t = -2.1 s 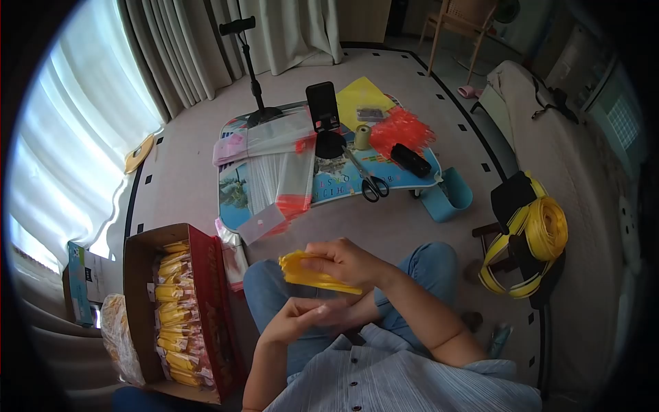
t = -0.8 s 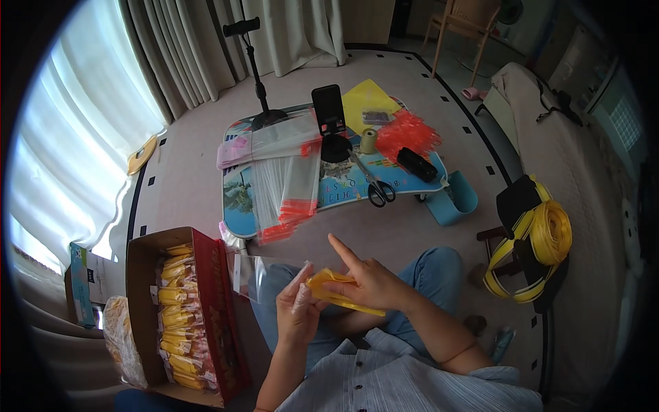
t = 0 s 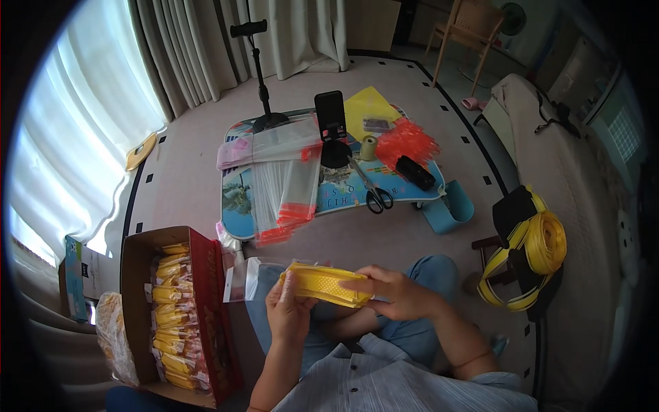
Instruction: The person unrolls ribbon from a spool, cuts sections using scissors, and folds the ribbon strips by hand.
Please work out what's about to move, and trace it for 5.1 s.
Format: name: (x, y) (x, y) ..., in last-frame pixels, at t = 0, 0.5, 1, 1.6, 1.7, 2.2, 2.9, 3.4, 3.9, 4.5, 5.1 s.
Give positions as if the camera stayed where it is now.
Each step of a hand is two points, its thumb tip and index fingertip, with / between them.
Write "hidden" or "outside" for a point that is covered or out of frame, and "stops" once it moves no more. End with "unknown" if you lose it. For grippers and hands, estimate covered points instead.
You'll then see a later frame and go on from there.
folded yellow ribbon bundle: (327, 285) (321, 287) (310, 284) (299, 284) (302, 285) (305, 283) (294, 285) (245, 287) hidden hidden hidden
clear plastic bag with white header: (276, 281) (277, 275) (267, 266) (258, 265) (259, 264) (268, 268) (268, 276) (226, 278) hidden hidden hidden
yellow ribbon spool: (545, 243) (545, 243) (545, 243) (545, 243) (545, 243) (545, 243) (545, 243) (545, 243) (555, 242) (551, 243) (578, 257)
left hand: (289, 274)/(301, 265) (300, 279)/(313, 267) (291, 278)/(320, 266) (292, 279)/(326, 269) (285, 275)/(321, 265) (302, 279)/(329, 259) (292, 289)/(315, 273) (222, 289)/(228, 266) (246, 271)/(246, 254) (273, 282)/(267, 263) (360, 349)/(359, 315)
right hand: (365, 307)/(343, 281) (360, 301)/(349, 297) (354, 302)/(347, 295) (355, 305)/(344, 299) (355, 304)/(343, 298) (354, 298)/(341, 295) (338, 302)/(332, 299) (358, 295)/(345, 291) (540, 271)/(539, 276) (546, 286)/(551, 285) (399, 318)/(399, 306)

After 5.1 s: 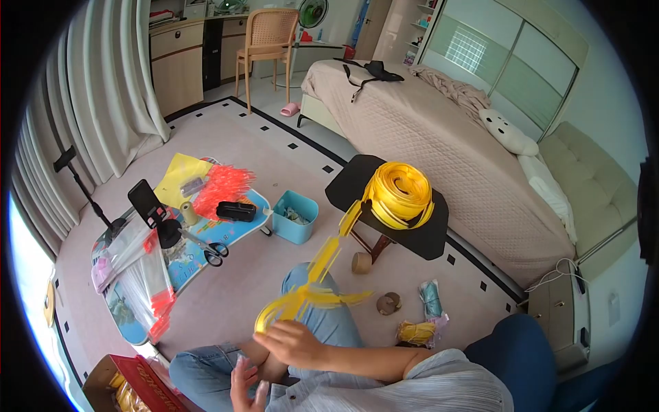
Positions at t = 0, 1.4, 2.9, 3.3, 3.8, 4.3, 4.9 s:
yellow ribbon spool: (399, 194) (268, 268) (182, 333) (170, 338) (105, 389) hidden (105, 390)
folded yellow ribbon bundle: (283, 312) (183, 395) (186, 393) (185, 391) (184, 383) (179, 380) (180, 375)
left hand: (261, 383)/(238, 357) (165, 399)/(159, 380) (171, 398)/(174, 375) (158, 404)/(159, 384) (218, 406)/(173, 360) (203, 393)/(193, 361) (198, 376)/(204, 365)
right hand: (269, 344)/(259, 335) (243, 370)/(242, 352) (252, 377)/(249, 378) (205, 390)/(205, 387) (191, 388)/(187, 382) (162, 375)/(158, 371) (157, 367)/(156, 365)

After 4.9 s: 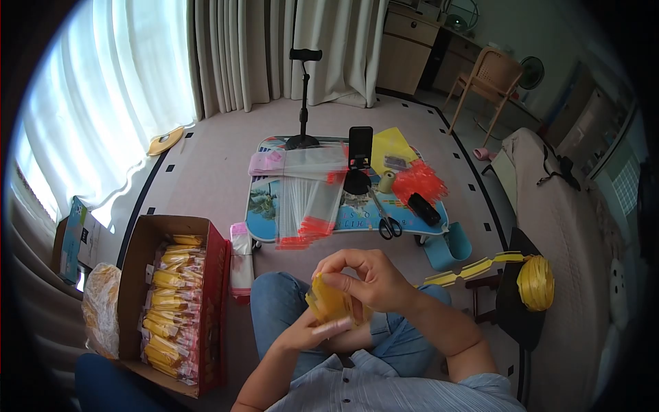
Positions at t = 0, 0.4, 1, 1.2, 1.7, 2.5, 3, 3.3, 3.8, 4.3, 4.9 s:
yellow ribbon spool: (536, 283) (536, 282) (527, 286) (527, 289) (530, 287) (525, 286) (510, 278) (521, 281) (533, 278) (523, 277) (516, 278)
folded yellow ribbon bundle: (333, 301) (267, 280) (177, 278) (184, 274) (278, 287) (202, 288) (154, 278) (193, 259) (302, 288) (198, 275) (172, 279)
left hand: (344, 312)/(354, 307) (258, 268)/(287, 255) (157, 267)/(159, 251) (171, 264)/(178, 247) (245, 318)/(294, 255) (176, 276)/(185, 266) (143, 272)/(145, 263) (196, 248)/(213, 245) (308, 315)/(328, 272) (174, 258)/(187, 247) (157, 269)/(167, 260)
right hand: (327, 280)/(322, 278) (330, 262)/(306, 261) (301, 306)/(299, 305) (275, 305)/(276, 300) (252, 273)/(254, 268) (332, 323)/(317, 302) (256, 303)/(261, 299) (237, 287)/(230, 283) (296, 277)/(290, 271) (320, 327)/(295, 317) (299, 319)/(294, 318)

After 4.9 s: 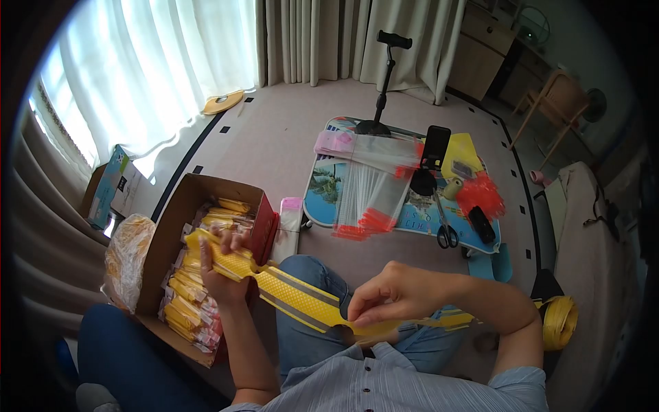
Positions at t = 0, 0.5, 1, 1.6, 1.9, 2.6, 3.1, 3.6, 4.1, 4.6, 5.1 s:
yellow ribbon spool: (559, 322) (560, 321) (562, 322) (571, 316) (569, 314) (560, 309) (560, 310) stops
folded yellow ribbon bundle: (221, 257) (348, 297) (360, 296) (328, 290) (330, 286) (334, 275) (344, 281) (350, 276) (346, 284) (358, 290) (351, 300)
black-handled scissors: (444, 224) (444, 224) (444, 224) (447, 224) (445, 222) (396, 320) (372, 318) (388, 306) (446, 216) (456, 219) (456, 219)
left hand: (202, 240)/(216, 232) (319, 287)/(355, 262) (372, 304)/(378, 272) (310, 274)/(329, 268) (315, 269)/(334, 262) (319, 264)/(333, 249) (331, 271)/(347, 256) (333, 266)/(347, 248) (330, 270)/(347, 252) (335, 268)/(355, 246) (325, 274)/(345, 244)
right hand: (362, 327)/(355, 323) (343, 289)/(338, 282) (349, 288)/(343, 277) (456, 238)/(459, 231) (444, 241)/(453, 225) (388, 347)/(384, 318) (369, 347)/(369, 319) (387, 335)/(390, 308) (447, 225)/(450, 223) (400, 315)/(391, 318) (393, 325)/(387, 316)

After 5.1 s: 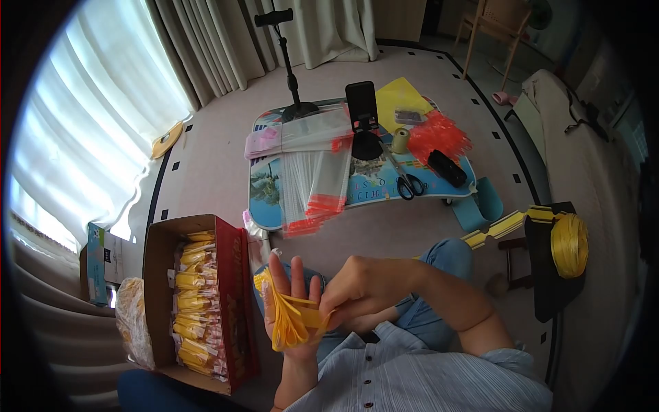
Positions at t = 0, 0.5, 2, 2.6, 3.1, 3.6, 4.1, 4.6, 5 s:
folded yellow ribbon bundle: (286, 311) (277, 318) (272, 297) (280, 296) (272, 295) (266, 296) (274, 291) (274, 293) (273, 296)
left hand: (260, 289)/(265, 255) (247, 302)/(247, 269) (247, 287)/(261, 266) (256, 280)/(259, 264) (246, 285)/(253, 267) (244, 288)/(257, 268) (252, 280)/(255, 263) unknown
right hand: (338, 328)/(329, 319) (316, 325)/(318, 310) (317, 317)/(304, 282) (315, 307)/(316, 296) (309, 298)/(311, 290) (305, 304)/(310, 274) (300, 301)/(307, 277) (305, 306)/(304, 296) (305, 299)/(305, 286)

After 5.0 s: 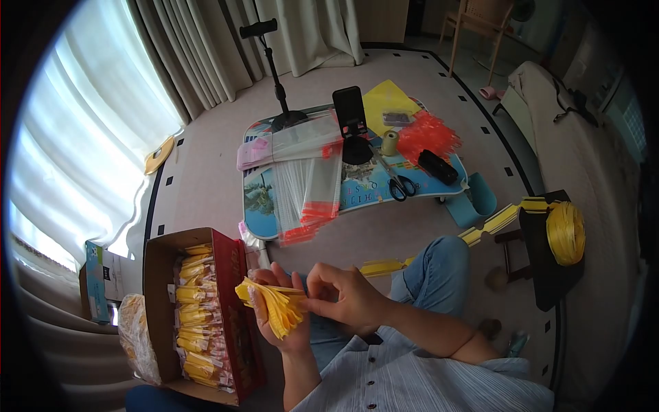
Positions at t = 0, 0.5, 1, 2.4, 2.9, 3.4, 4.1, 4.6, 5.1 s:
folded yellow ribbon bundle: (274, 304) (275, 305) (273, 305) (368, 248) (350, 225) (346, 280) (343, 279) (338, 282) (333, 278)
clear plastic bag with white header: hidden hidden hidden (301, 190) (346, 225) (262, 264) (245, 267) (259, 263) (272, 267)
left hand: (250, 294)/(251, 276) (251, 296)/(259, 281) (251, 299)/(262, 282) (317, 194)/(313, 182) (355, 278)/(350, 261) (297, 272)/(311, 268) (283, 276)/(300, 263) (302, 278)/(318, 264) (299, 269)/(308, 261)
right hand: (305, 305)/(304, 292) (302, 320)/(300, 294) (303, 312)/(308, 277) (372, 244)/(373, 242) (348, 218)/(339, 222) (349, 277)/(350, 273) (347, 276)/(350, 269) (341, 280)/(351, 231) (374, 303)/(363, 248)

